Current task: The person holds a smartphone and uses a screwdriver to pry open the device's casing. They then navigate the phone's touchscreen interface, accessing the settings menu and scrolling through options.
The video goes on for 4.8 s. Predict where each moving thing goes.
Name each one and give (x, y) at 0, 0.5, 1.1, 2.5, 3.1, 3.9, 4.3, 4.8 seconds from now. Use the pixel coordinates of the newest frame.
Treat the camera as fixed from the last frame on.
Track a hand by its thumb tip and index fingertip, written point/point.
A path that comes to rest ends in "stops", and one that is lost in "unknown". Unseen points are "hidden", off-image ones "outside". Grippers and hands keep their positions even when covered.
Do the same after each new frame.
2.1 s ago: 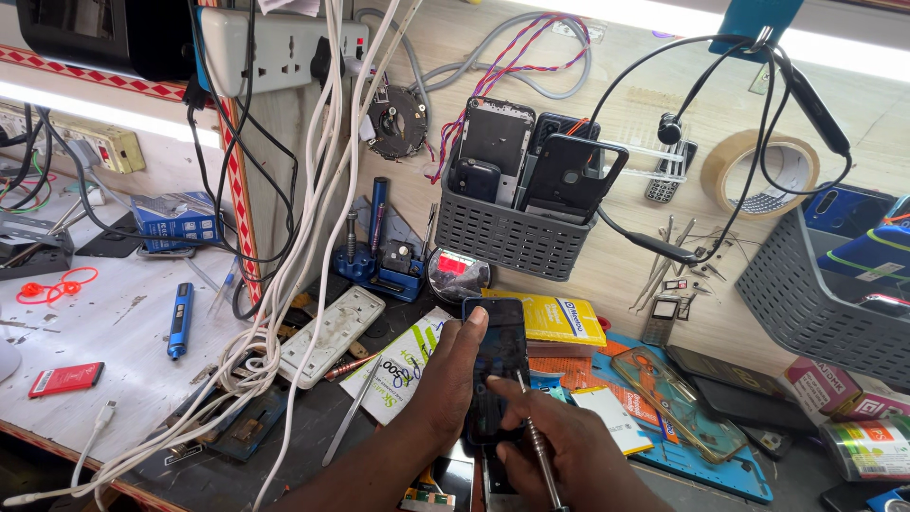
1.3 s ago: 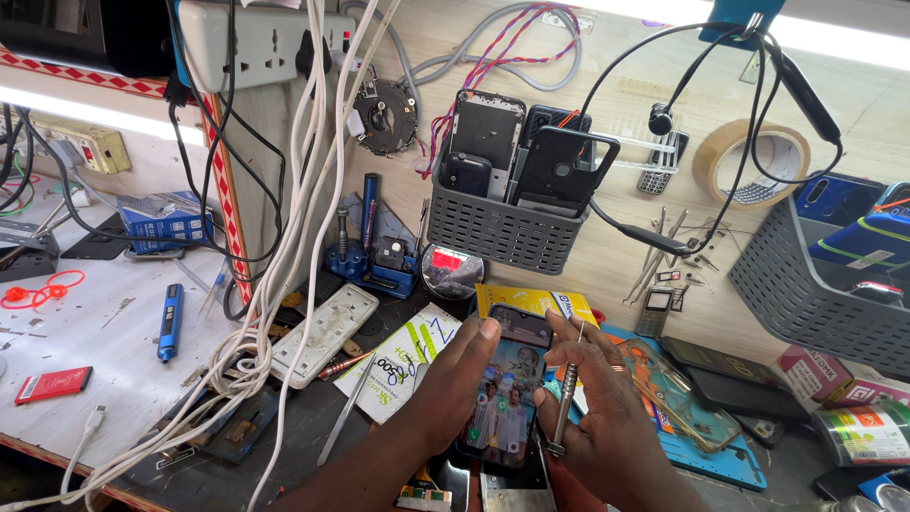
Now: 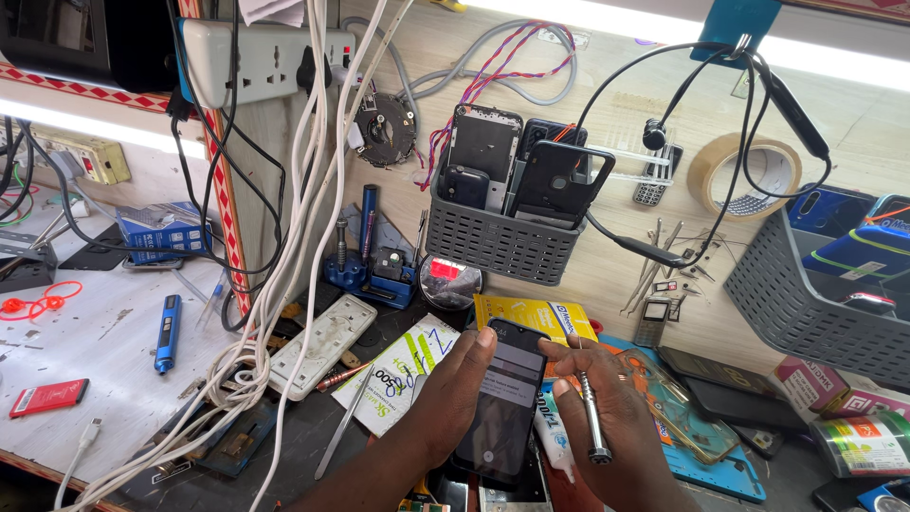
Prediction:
blue-edged smartphone: (503, 400) (493, 387) (492, 348) (495, 355) (494, 355) (500, 358) (503, 361) (493, 349)
silver metal screwdriver: (590, 407) (585, 415) (548, 452) (556, 453) (568, 444) (571, 456) (575, 454) (570, 470)
left hand: (482, 328)/(513, 351) (455, 313)/(509, 329) (433, 301)/(521, 330) (451, 310)/(519, 334) (451, 309)/(518, 332) (459, 309)/(524, 333) (462, 310)/(527, 334) (449, 306)/(516, 332)
right hand: (561, 386)/(558, 376) (523, 407)/(563, 390) (501, 444)/(536, 422) (492, 489)/(502, 392) (501, 481)/(519, 367) (501, 483)/(516, 380) (506, 467)/(524, 374) (502, 478)/(511, 414)

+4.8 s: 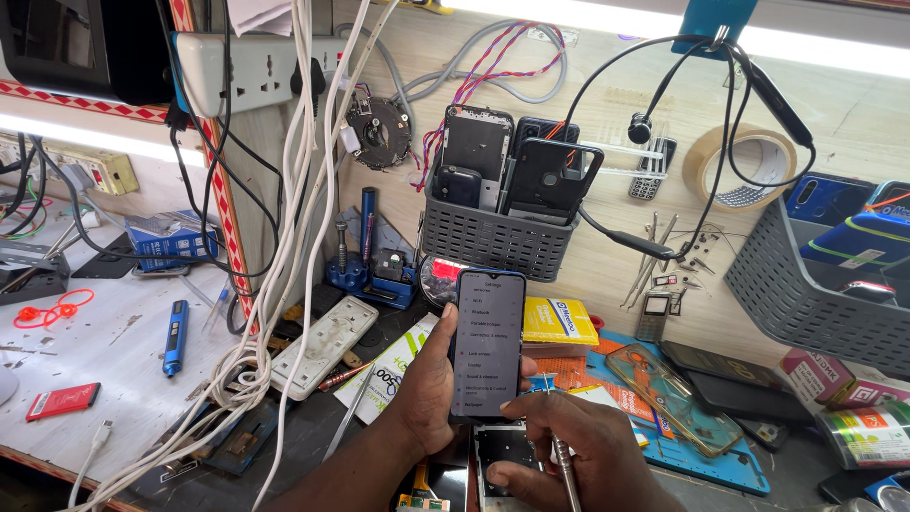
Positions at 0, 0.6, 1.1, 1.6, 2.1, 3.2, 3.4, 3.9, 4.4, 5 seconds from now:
silver metal screwdriver: (564, 464) (555, 439) (554, 442) (554, 446) (557, 453) (558, 449) (581, 448) (562, 450) (549, 465) (552, 456)
right hand: (497, 472)/(506, 409) (489, 462)/(508, 365) (492, 465)/(503, 364) (492, 479)/(499, 380) (494, 466)/(506, 367) (500, 455)/(513, 376) (511, 443)/(530, 386) (497, 458)/(508, 380) (488, 470)/(500, 378) (489, 457)/(505, 366)

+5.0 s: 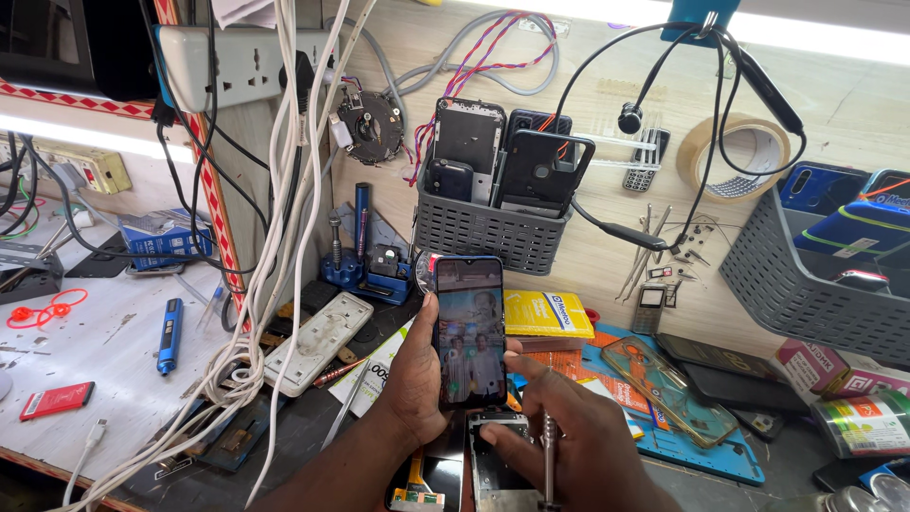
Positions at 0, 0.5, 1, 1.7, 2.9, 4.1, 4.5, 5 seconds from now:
blue-edged smartphone: (471, 331) (474, 336) (508, 361) (493, 348) stops
silver metal screwdriver: (549, 448) (552, 446) (573, 421) (536, 460) (564, 429) (543, 444) (536, 465) (540, 450)
left hand: (426, 295)/(495, 310) (428, 300)/(497, 318) (474, 326)/(527, 353) (455, 311)/(512, 333) (448, 306)/(512, 329) stops
right hand: (486, 450)/(502, 359) (496, 453)/(505, 371) (510, 430)/(555, 400) (482, 473)/(495, 419) (514, 405)/(548, 388) (490, 447)/(508, 349) (483, 476)/(496, 441) (482, 459)/(506, 402)

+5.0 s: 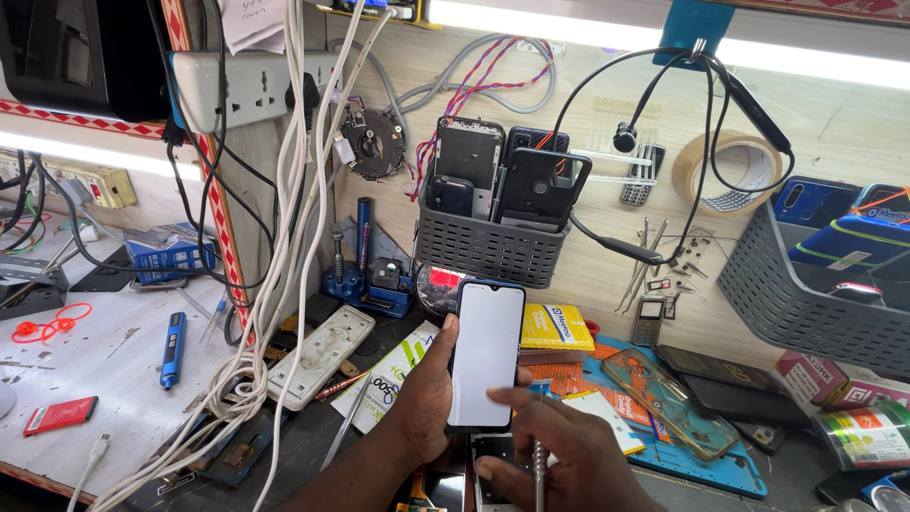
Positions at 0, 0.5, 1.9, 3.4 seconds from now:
silver metal screwdriver: (539, 462) (533, 482) (528, 464) (546, 444)
right hand: (481, 472)/(505, 414) (483, 489)/(517, 467) (478, 488)/(517, 451) (498, 420)/(528, 419)

